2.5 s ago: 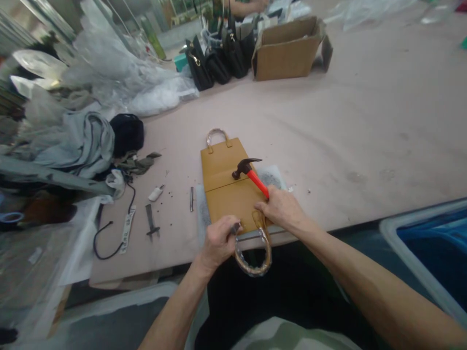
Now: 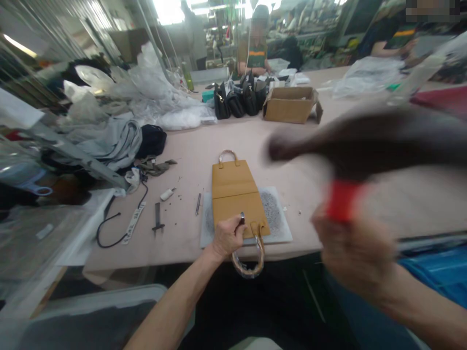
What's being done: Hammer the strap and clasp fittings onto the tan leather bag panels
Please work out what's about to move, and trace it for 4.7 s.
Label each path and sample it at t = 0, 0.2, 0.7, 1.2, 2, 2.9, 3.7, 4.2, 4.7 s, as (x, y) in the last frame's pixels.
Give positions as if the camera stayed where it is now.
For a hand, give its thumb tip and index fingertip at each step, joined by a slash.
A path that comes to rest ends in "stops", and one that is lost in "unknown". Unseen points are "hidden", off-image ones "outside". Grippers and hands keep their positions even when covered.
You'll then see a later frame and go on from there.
red-handled claw hammer: (275, 207) (280, 211) (255, 197) (256, 198) (255, 197) (253, 197) (269, 218) (327, 172) (303, 193)
flat dark metal punch: (242, 220) (242, 220) (238, 219) (209, 214) (172, 208) stops
thin round metal punch: (198, 204) (198, 204) (198, 204) (198, 204) (225, 208) (236, 219) (240, 224) stops
left hand: (243, 225)/(245, 226) (243, 225)/(244, 226) (241, 220)/(242, 220) (188, 201)/(185, 201) (224, 203)/(220, 203) (237, 218)/(238, 219) (242, 224)/(245, 227) (241, 225)/(243, 229) (243, 225)/(246, 227)

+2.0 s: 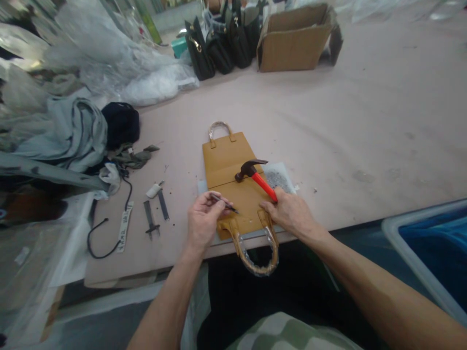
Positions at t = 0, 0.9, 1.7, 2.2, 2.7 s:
red-handled claw hammer: (259, 180) (257, 180) (285, 216) (405, 143) (321, 168)
thin round metal punch: (223, 203) (239, 213) (245, 218) (244, 215) (247, 218)
left hand: (221, 198)/(217, 197) (240, 212)/(242, 212) (247, 218)/(251, 221) (247, 218)/(250, 223) (249, 219)/(253, 220)
right hand: (263, 202)/(272, 199) (264, 202)/(272, 199) (315, 230)/(325, 238) (342, 232)/(342, 243) (329, 180)/(329, 191)

